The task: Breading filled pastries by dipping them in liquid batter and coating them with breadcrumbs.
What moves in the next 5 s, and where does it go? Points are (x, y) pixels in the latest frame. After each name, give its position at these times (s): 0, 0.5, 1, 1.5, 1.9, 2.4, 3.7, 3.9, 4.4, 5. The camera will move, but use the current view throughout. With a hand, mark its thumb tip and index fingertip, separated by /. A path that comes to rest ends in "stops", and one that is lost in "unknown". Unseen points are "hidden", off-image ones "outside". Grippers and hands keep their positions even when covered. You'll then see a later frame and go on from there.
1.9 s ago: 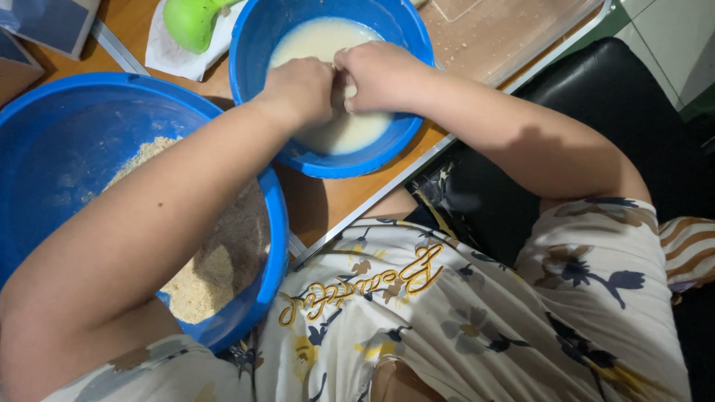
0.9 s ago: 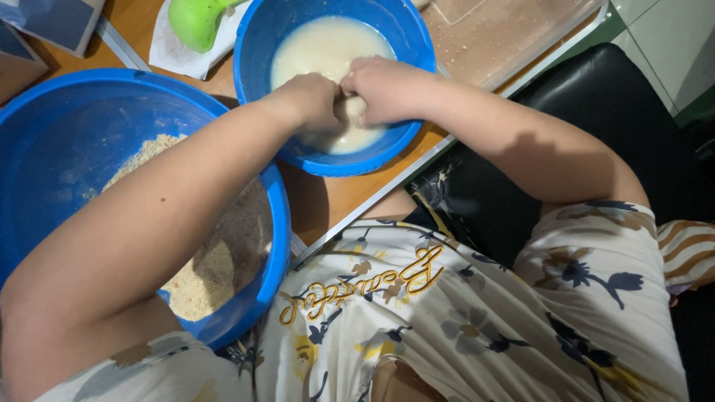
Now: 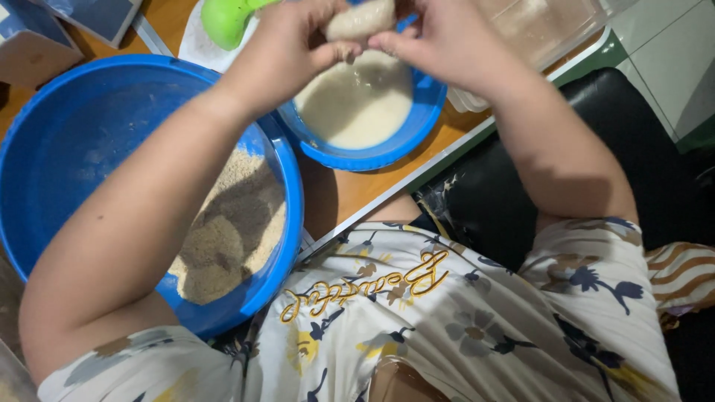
filled pastry roll: (361, 20) (362, 35) (367, 36) (369, 44) (368, 41) (367, 44) (203, 177) (212, 183) (216, 176) (216, 176)
left hand: (358, 55)/(355, 30) (359, 59)/(354, 27) (361, 67)/(359, 36) (362, 65)/(362, 36) (361, 67)/(360, 38) (365, 63)/(362, 37) (194, 188)/(184, 177) (202, 191)/(191, 180) (180, 169)/(158, 155) (145, 125)/(137, 149)
right hand: (376, 45)/(375, 20) (376, 50)/(370, 23) (382, 56)/(377, 24) (379, 61)/(374, 31) (379, 58)/(375, 28) (382, 60)/(378, 29) (192, 179)/(192, 167) (206, 184)/(203, 171) (195, 164)/(191, 147) (158, 120)/(172, 138)

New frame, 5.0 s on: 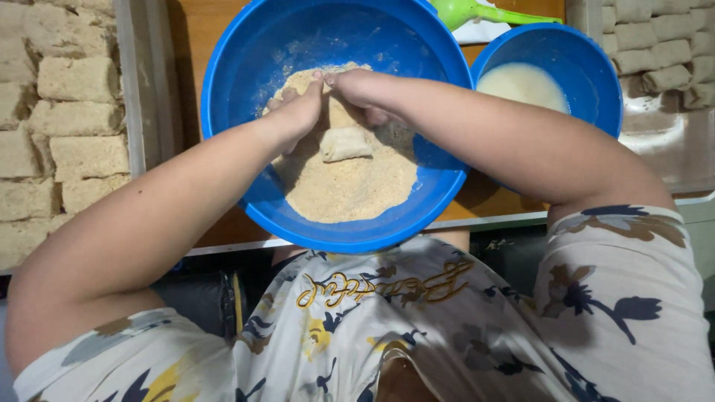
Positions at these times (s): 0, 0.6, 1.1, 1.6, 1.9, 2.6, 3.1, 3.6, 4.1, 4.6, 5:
filled pastry roll: (345, 143) (338, 81) (334, 95) (335, 88) (335, 84) (336, 75) (347, 102) (344, 94) (341, 85) (339, 75) (341, 103)
left hand: (320, 75)/(288, 87) (332, 92)/(331, 81) (331, 104)/(318, 111) (320, 108)/(311, 84) (311, 78)/(285, 97) (316, 88)/(323, 72) (323, 113)/(322, 103) (317, 87)/(288, 109) (337, 98)/(321, 105) (343, 92)/(318, 51) (341, 122)/(326, 70)
right hand: (325, 76)/(322, 95) (340, 103)/(334, 88) (362, 92)/(345, 88) (365, 97)/(346, 63) (350, 72)/(361, 80) (352, 82)/(338, 71) (367, 82)/(348, 76) (355, 88)/(366, 116) (343, 100)/(345, 102) (344, 101)/(327, 67) (344, 131)/(322, 83)

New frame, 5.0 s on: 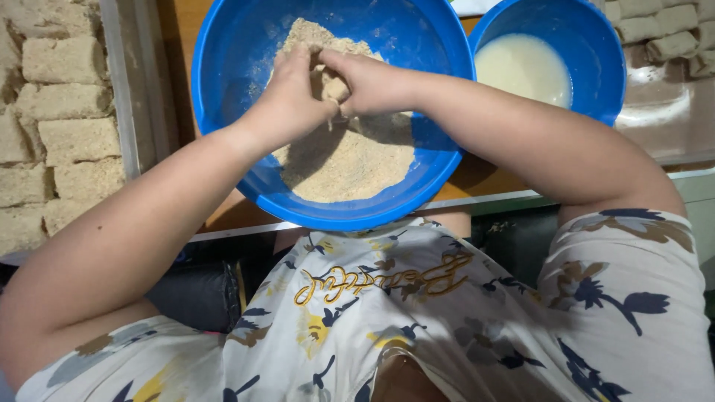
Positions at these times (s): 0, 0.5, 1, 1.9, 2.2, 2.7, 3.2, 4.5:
filled pastry roll: (332, 87) (333, 104) (329, 96) (315, 79) (331, 103) (326, 90) (331, 121) (335, 113)
left hand: (332, 107)/(315, 51) (305, 111)/(290, 73) (307, 124)/(297, 107) (302, 99)/(293, 89) (305, 96)/(296, 84) (328, 114)/(312, 97) (303, 148)/(308, 115) (329, 138)/(323, 104)
right hand: (336, 117)/(311, 65) (345, 114)/(327, 92) (341, 112)/(315, 79) (329, 97)/(322, 80) (337, 82)/(327, 70) (334, 119)/(330, 78) (347, 116)/(318, 88) (350, 123)/(336, 100)

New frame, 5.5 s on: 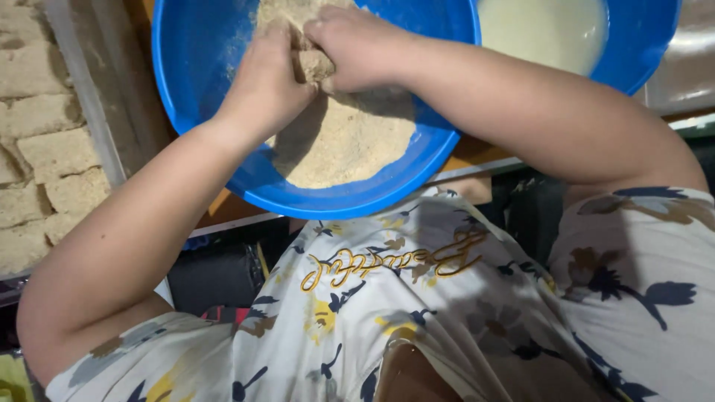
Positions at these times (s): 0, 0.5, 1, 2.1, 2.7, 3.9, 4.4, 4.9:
filled pastry roll: (314, 65) (310, 52) (308, 63) (327, 78) (318, 76) (321, 62) stops
left hand: (310, 89)/(296, 47) (309, 101)/outside (292, 102)/(285, 48) (294, 105)/(283, 39) (296, 117)/(284, 44) unknown
right hand: (330, 84)/(314, 41) (318, 76)/(307, 46) (315, 74)/(313, 52) (342, 90)/(313, 64) (337, 78)/(318, 50) unknown

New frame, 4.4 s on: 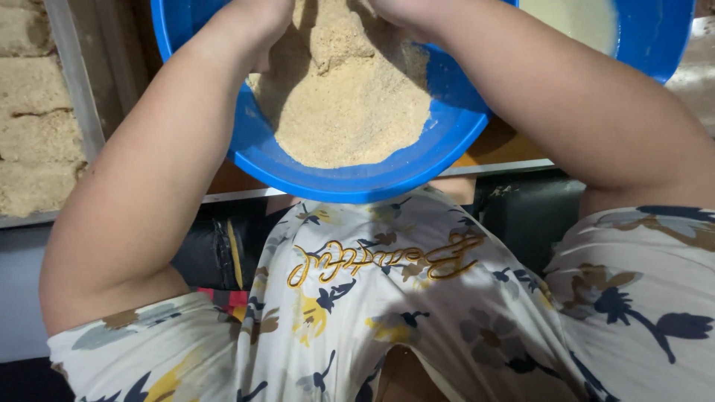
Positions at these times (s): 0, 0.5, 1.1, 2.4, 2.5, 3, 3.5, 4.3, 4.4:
filled pastry roll: (341, 42) (341, 42) (341, 31) (339, 63) (339, 60) (333, 45) (344, 48) (354, 51) (354, 51)
left hand: outside outside outside/(315, 3) outside outside outside outside outside outside
right hand: outside/(335, 4) (338, 2)/(349, 18) (353, 61)/(352, 30) (351, 68)/(339, 31) (345, 71)/(337, 25) (342, 65)/(304, 17) (345, 62)/(323, 28) outside/(333, 12) outside/(335, 12)

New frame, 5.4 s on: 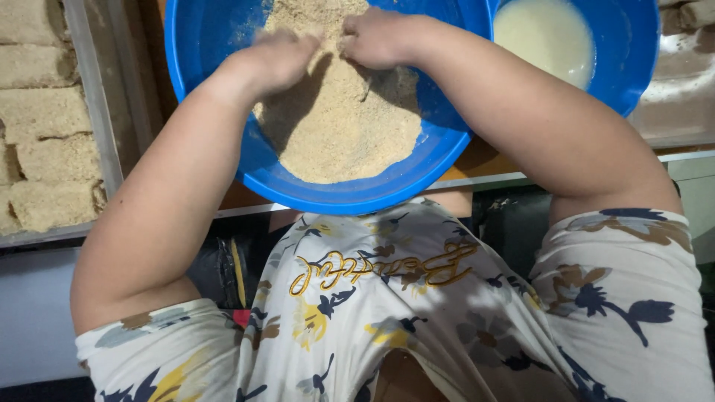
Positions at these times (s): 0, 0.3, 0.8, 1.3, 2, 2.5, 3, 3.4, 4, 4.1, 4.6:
filled pastry roll: hidden hidden (346, 89) (325, 65) (328, 62) (337, 84) (352, 91) (350, 80) (324, 63) (323, 72) (342, 67)
left hand: (315, 24)/(297, 31) (333, 54)/(333, 57) (326, 31)/(318, 31) (304, 12)/(300, 26) (298, 11)/(286, 14) (301, 12)/(285, 14) (311, 18)/(293, 29) (309, 25)/(293, 26) (317, 20)/(343, 48) (323, 35)/(351, 52) (339, 68)/(343, 44)
right hand: (340, 38)/(347, 36) (343, 60)/(351, 78) (356, 107)/(335, 72) (343, 81)/(310, 39) (340, 82)/(322, 49) (347, 70)/(327, 20) (368, 109)/(347, 83) (363, 89)/(335, 59) (345, 81)/(344, 62) (345, 91)/(343, 73) (365, 81)/(345, 47)

